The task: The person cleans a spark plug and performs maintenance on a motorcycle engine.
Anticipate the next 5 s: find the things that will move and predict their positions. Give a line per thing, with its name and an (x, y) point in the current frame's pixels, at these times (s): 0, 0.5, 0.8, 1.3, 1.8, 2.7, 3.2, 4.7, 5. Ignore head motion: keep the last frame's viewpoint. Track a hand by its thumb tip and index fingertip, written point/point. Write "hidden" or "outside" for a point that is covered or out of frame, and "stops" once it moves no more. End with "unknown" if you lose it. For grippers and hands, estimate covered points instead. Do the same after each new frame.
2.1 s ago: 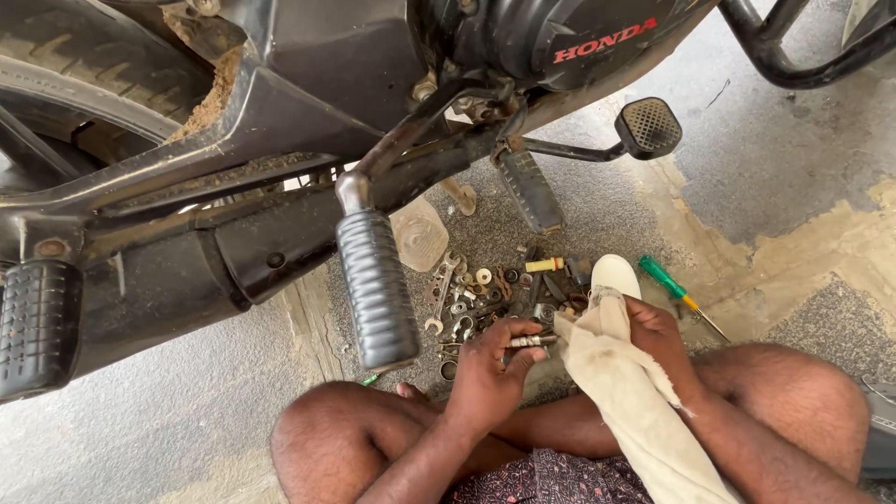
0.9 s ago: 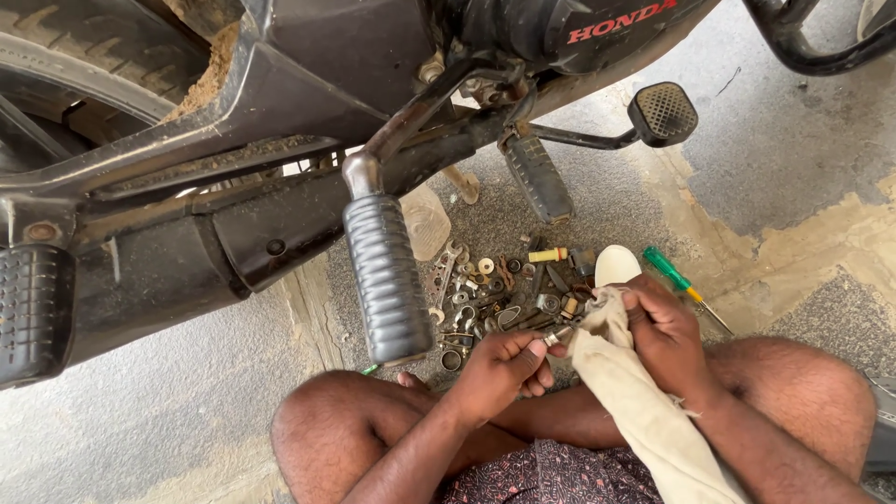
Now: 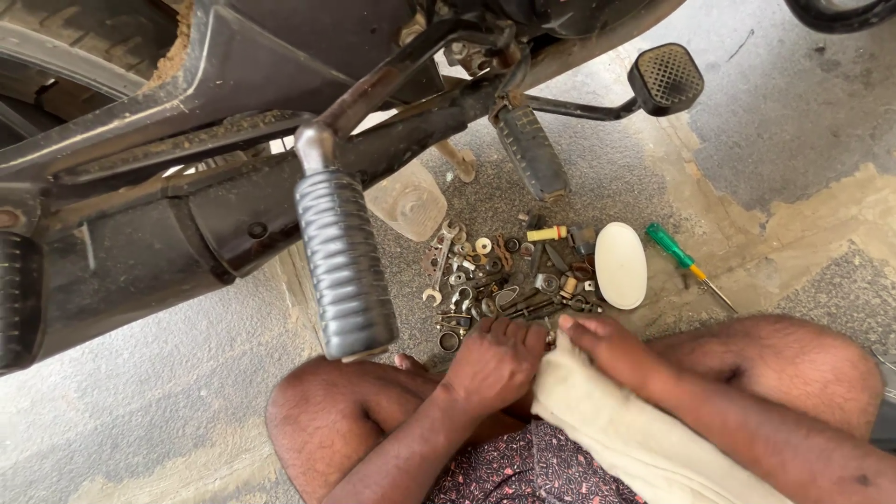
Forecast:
spark plug: (552, 335) (554, 328) (555, 332) (556, 337) (559, 343) (568, 337) (583, 315) hidden hidden
beige cloth rag: (630, 427) (633, 398) (626, 404) (629, 406) (628, 425) (653, 478) stops
left hand: (528, 346)/(526, 338) (540, 336)/(545, 366) (535, 332)/(546, 370) (535, 332)/(551, 375) (543, 341)/(543, 376) (573, 352)/(577, 325) (576, 349)/(585, 369) (570, 391)/(558, 382) (576, 402)/(567, 368)
right hand: (563, 326)/(575, 344) (616, 296)/(604, 283) (605, 311)/(585, 298) (605, 316)/(587, 294) (580, 328)/(578, 325) (580, 345)/(563, 321) (592, 329)/(560, 307) (560, 141)/(553, 148) (564, 136)/(553, 144)

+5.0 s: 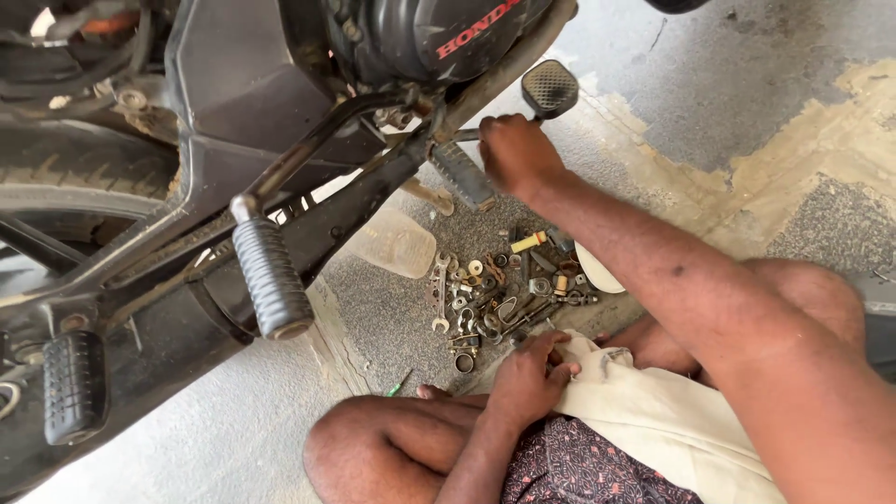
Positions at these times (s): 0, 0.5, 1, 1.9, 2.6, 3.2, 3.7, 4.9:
spark plug: hidden (603, 203) (589, 336) (601, 284) outside outside outside outside
left hand: (577, 367)/(564, 339) (565, 371)/(569, 361) (605, 352)/(585, 314) (526, 271)/(529, 273) (578, 126)/(562, 137) (572, 132)/(563, 139) (576, 134)/(570, 136) (584, 137)/(572, 145)
right hand: (501, 141)/(496, 150) (605, 196)/(618, 195) (628, 338)/(610, 325) (629, 288)/(619, 273) outside outside outside outside

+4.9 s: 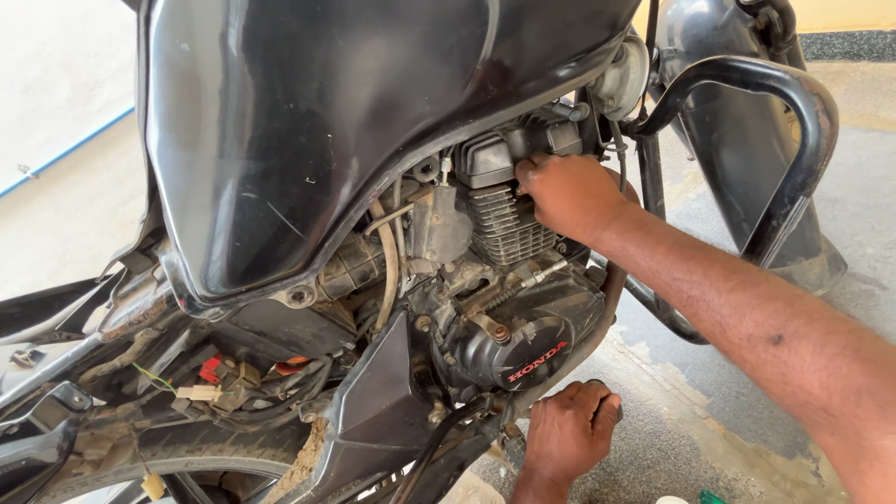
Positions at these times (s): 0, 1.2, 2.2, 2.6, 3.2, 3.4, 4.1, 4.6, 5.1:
spark plug: (521, 190) (522, 187) (518, 187) (518, 183) (514, 182) (512, 180) (514, 175) stops
left hand: (617, 399)/(607, 401) (613, 396)/(605, 399) (613, 393)/(603, 396) (615, 390)/(604, 395) (610, 388)/(601, 390) (609, 388)/(598, 391) (607, 386)/(598, 389) (604, 382)/(595, 384) (600, 378)/(592, 382)
right hand: (541, 205)/(529, 186) (534, 198)/(536, 173) (536, 194)/(534, 188) (535, 189)/(543, 182) (522, 187)/(530, 173) (529, 184)/(536, 183) (524, 181)/(537, 164) (541, 182)/(541, 169) (520, 172)/(542, 158)

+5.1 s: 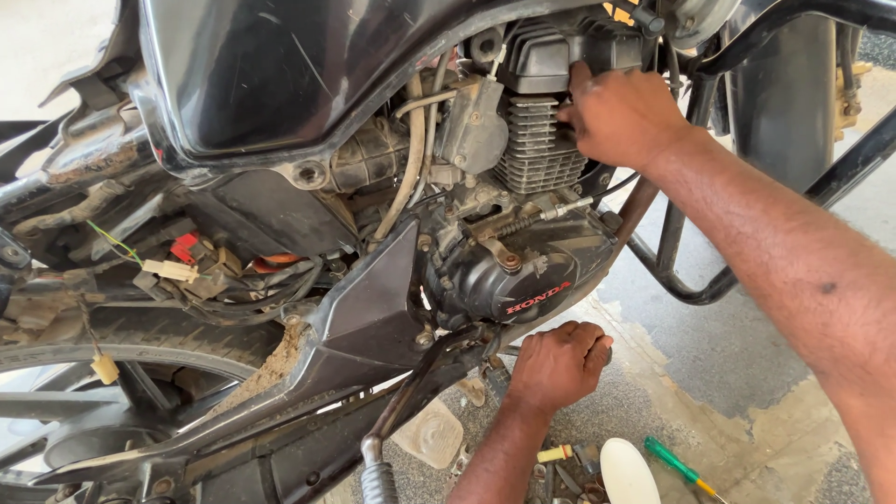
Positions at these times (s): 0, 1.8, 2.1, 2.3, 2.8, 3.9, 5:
left hand: (607, 339)/(595, 343) (595, 326)/(582, 325) (593, 315)/(579, 314) (592, 314)/(579, 313) (592, 315)/(579, 313) (599, 329)/(588, 330) (596, 330)/(585, 330)

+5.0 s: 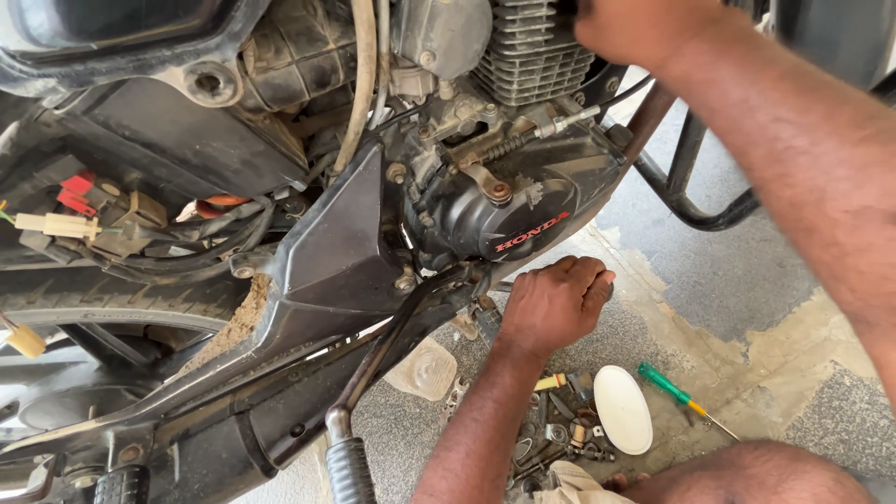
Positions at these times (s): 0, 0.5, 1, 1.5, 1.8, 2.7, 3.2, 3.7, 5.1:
left hand: (608, 275)/(595, 275) (607, 274)/(594, 276) (606, 270)/(593, 272) (604, 271)/(591, 271) (604, 270)/(591, 273) (604, 271)/(591, 272) (529, 337)/(524, 330) (459, 424)/(446, 418) (554, 306)/(538, 313)

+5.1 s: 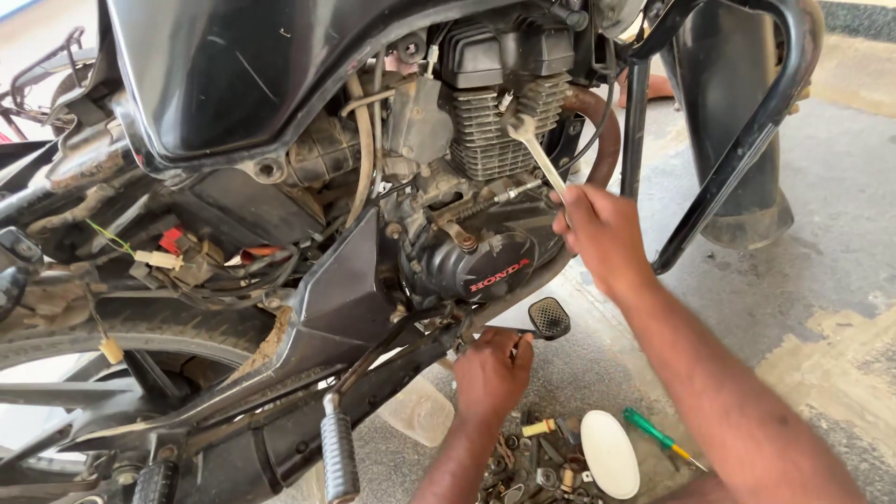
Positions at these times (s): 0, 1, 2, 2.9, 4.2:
silver open-end wrench: (543, 162) (548, 124) (534, 138) (544, 136) (537, 130)
right hand: (569, 196)/(552, 204) (565, 124)/(569, 140) (548, 146)/(547, 176) (561, 145)/(554, 168) (558, 133)/(550, 150)

